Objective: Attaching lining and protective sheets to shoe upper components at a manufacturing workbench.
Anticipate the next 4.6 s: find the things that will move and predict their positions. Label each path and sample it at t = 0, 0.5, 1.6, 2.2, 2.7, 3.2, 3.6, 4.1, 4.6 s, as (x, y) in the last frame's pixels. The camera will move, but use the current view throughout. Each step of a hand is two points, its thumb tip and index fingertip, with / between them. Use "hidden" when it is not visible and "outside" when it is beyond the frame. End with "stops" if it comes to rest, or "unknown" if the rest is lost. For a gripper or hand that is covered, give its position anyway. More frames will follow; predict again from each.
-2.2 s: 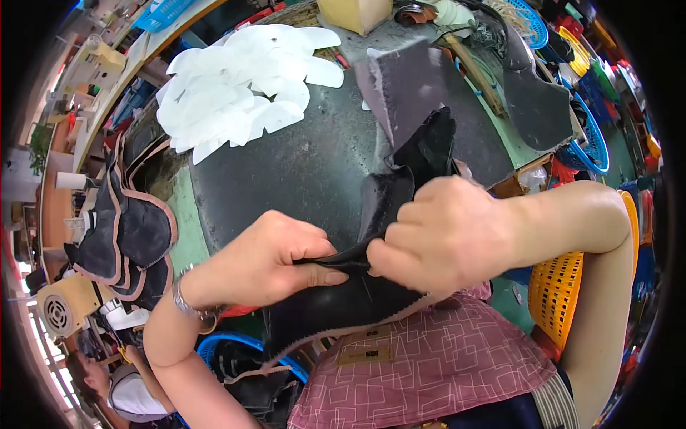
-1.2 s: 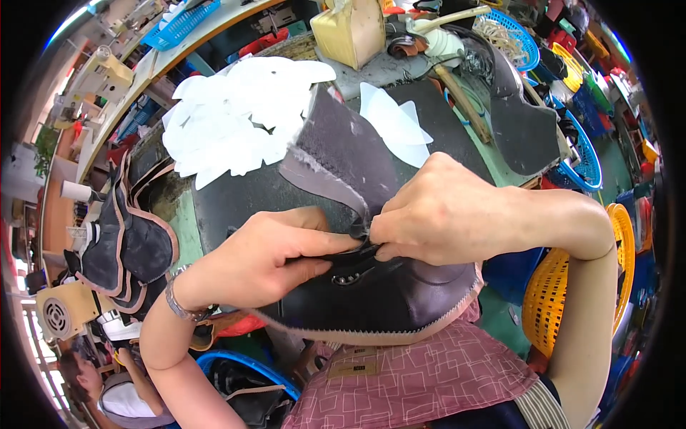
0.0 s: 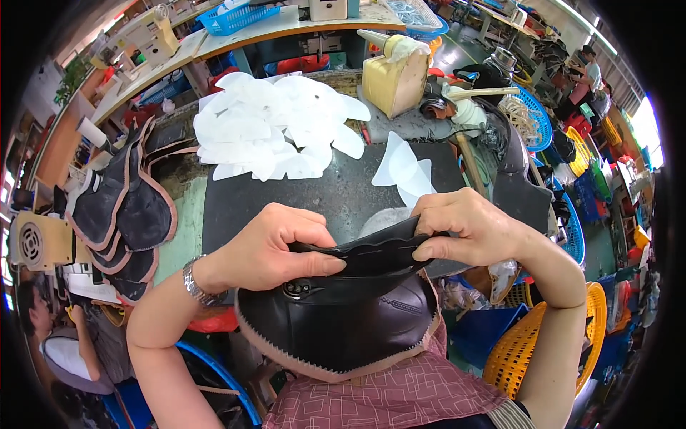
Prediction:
black leather boot upper with grey fur lining: (348, 300) (377, 132) (318, 235) (329, 232) (330, 234) (335, 238) (335, 233) stops
left hand: (335, 272)/(329, 261) (324, 157)/(314, 147) (313, 277)/(327, 262) (310, 275)/(331, 263) (347, 259)/(348, 258) (348, 272)/(353, 261) (352, 278)/(360, 262) (351, 278)/(362, 269) (355, 302)/(374, 273)
right hand: (419, 261)/(431, 240) (451, 183)/(459, 171) (379, 270)/(367, 264) (381, 283)/(373, 276) (383, 299)/(367, 291) (404, 265)/(383, 263) (383, 261)/(386, 244) (387, 256)/(389, 233) (384, 263)/(387, 237)

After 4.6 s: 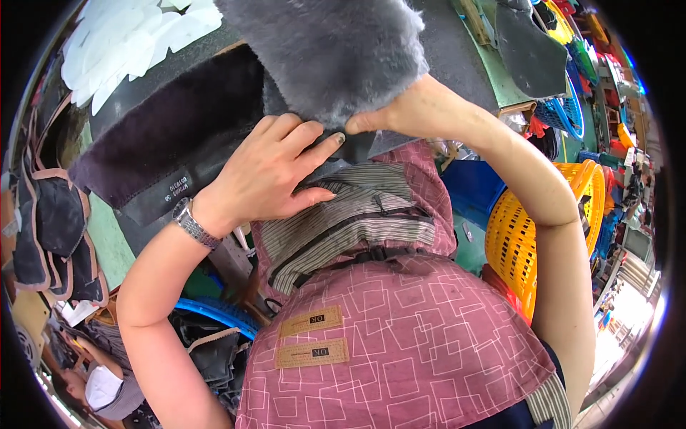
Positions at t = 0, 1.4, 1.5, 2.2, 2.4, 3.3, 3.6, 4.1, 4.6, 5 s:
black leather boot upper with grey fur lining: (268, 97) (266, 105) (265, 107) (269, 105) (264, 95) (540, 306) (503, 390) (487, 266) hidden (196, 66)
left hand: (321, 190)/(338, 141) (346, 148)/(346, 141) (344, 156)/(343, 144) (326, 172)/(340, 143) (258, 153)/(259, 110) unknown
right hand: (351, 122)/(347, 80) (377, 148)/(364, 131) (376, 150)/(360, 136) (371, 172)/(329, 134) (370, 151)/(335, 103) unknown

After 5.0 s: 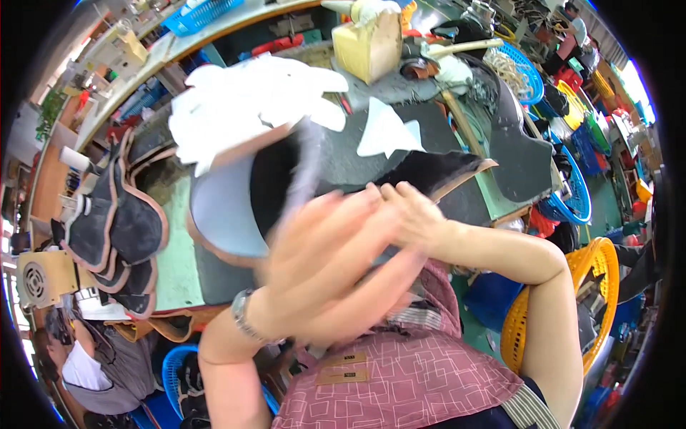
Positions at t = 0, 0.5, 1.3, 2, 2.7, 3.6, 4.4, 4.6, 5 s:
black leather boot upper with grey fur lining: (300, 188) (348, 214) (371, 225) (366, 220) (294, 179) (372, 209) (368, 206) (363, 209) (341, 219)
left hand: (381, 289)/(385, 225) (349, 234)/(354, 210) (349, 255)/(379, 237) (384, 257)/(386, 234) (290, 248)/(287, 192) (418, 254)/(422, 227) (308, 234)/(327, 199) (354, 284)/(353, 238) (302, 246)/(305, 241)
right hand: (378, 221)/(370, 203) (401, 248)/(379, 219) (442, 249)/(430, 229) (480, 207)/(460, 195) (369, 201)/(362, 183) (442, 272)/(439, 230) (361, 198)/(357, 193) (351, 203)/(356, 204) (340, 249)/(332, 210)

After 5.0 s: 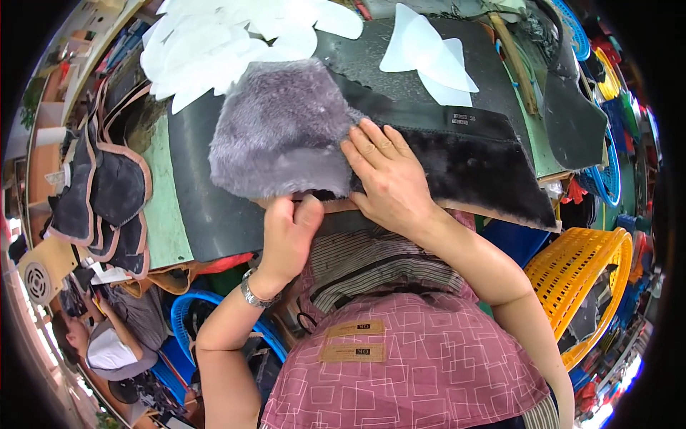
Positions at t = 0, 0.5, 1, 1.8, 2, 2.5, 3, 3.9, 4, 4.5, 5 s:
black leather boot upper with grey fur lining: (359, 156) (368, 149) (382, 151) (374, 156) (375, 154) (370, 153) (375, 163) (403, 166) (403, 164) (405, 155) (404, 148)
left hand: (306, 196)/(310, 184) (252, 140)/(239, 146) (254, 157)/(242, 151) (338, 188)/(365, 151) (341, 187)/(361, 134) (335, 146)/(318, 92) (316, 126)/(286, 106) (354, 125)/(327, 127) (352, 124)/(323, 126) (334, 116)/(309, 115) (281, 66)/(273, 33)
right hand: (356, 192)/(346, 142) (355, 216)/(340, 162) (288, 201)/(268, 160) (327, 99)/(330, 97) (340, 79)/(362, 77) (339, 93)/(356, 93) (336, 93)/(359, 94) (373, 87)/(380, 90) (377, 88)/(380, 82) (369, 184)/(350, 149) (365, 215)/(357, 192)

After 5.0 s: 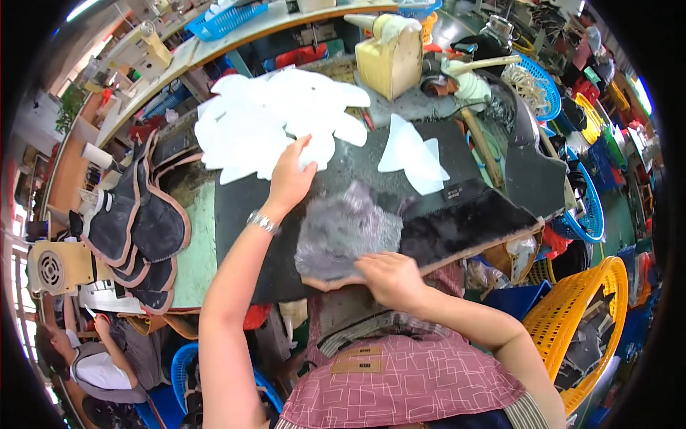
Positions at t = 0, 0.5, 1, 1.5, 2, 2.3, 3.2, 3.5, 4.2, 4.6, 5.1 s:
black leather boot upper with grey fur lining: (399, 231) (406, 157) (366, 114) (229, 179) (209, 383) (239, 395) stops
black leather boot upper with tan trim: (156, 223) (156, 223) (156, 223) (156, 223) (156, 223) (156, 223) (344, 240) stops
pale half-moon toe reinforcement sheet: (415, 152) (415, 152) (415, 152) (415, 152) (415, 152) (415, 152) (409, 148) (400, 148) (362, 209) (263, 267) (263, 263)
left hand: (311, 163)/(308, 137) (383, 204)/(373, 156) (275, 159)/(295, 154) (281, 317)/(245, 283) (215, 385)/(197, 397) (150, 279)/(122, 275) (296, 286)/(307, 269) (369, 230)/(362, 212) (345, 209)/(341, 203) (242, 242)/(234, 227) (257, 237)/(244, 218)
right hand: (367, 274)/(361, 258) (493, 99)/(464, 92) (459, 77)/(458, 65) (275, 167)/(267, 148) (302, 244)/(293, 235) (314, 246)/(307, 236) (421, 169)/(439, 141) (413, 169)/(425, 158) (414, 166)/(398, 140) (293, 262)/(291, 257) (298, 265)/(294, 249)

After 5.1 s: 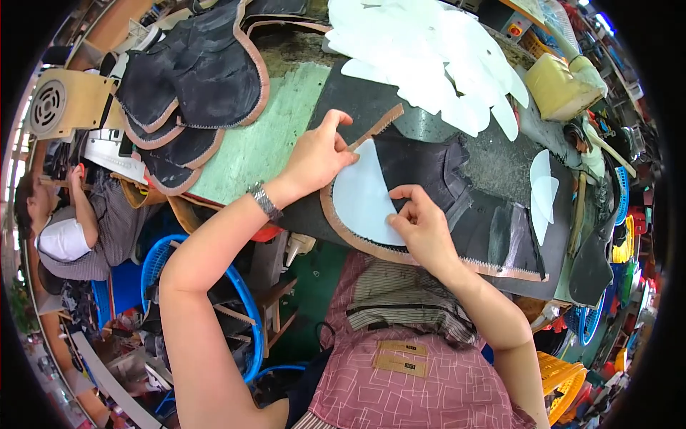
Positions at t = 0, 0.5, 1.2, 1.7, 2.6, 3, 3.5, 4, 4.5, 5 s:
black leather boot upper with tan trim: (439, 204) (439, 204) (439, 204) (439, 204) (439, 204) (439, 204) (439, 204) (439, 204) (430, 211) (422, 219)
pale half-moon toe reinforcement sheet: (362, 198) (374, 196) (384, 197) stops
white notched heel reinforcement sheet: hidden hidden (398, 37) (475, 99) (485, 245) (478, 251) (485, 243) (473, 246) (481, 239) (472, 259)
left hand: (352, 157)/(346, 126) (367, 213)/(381, 195) (382, 47)/(361, 21) (468, 88)/(456, 84) (464, 226)/(449, 228) (449, 236)/(434, 232) (477, 253)/(494, 236) (471, 250)/(484, 235) (471, 243)/(482, 231) (452, 277)/(463, 269)
right hand: (392, 218)/(394, 197) (382, 230)/(390, 221) (425, 45)/(420, 38) (492, 89)/(472, 77) (503, 240)/(501, 235) (495, 244)/(497, 241) (495, 232)/(495, 229) (488, 243)/(496, 231) (481, 253)/(493, 234) (479, 284)/(479, 264)

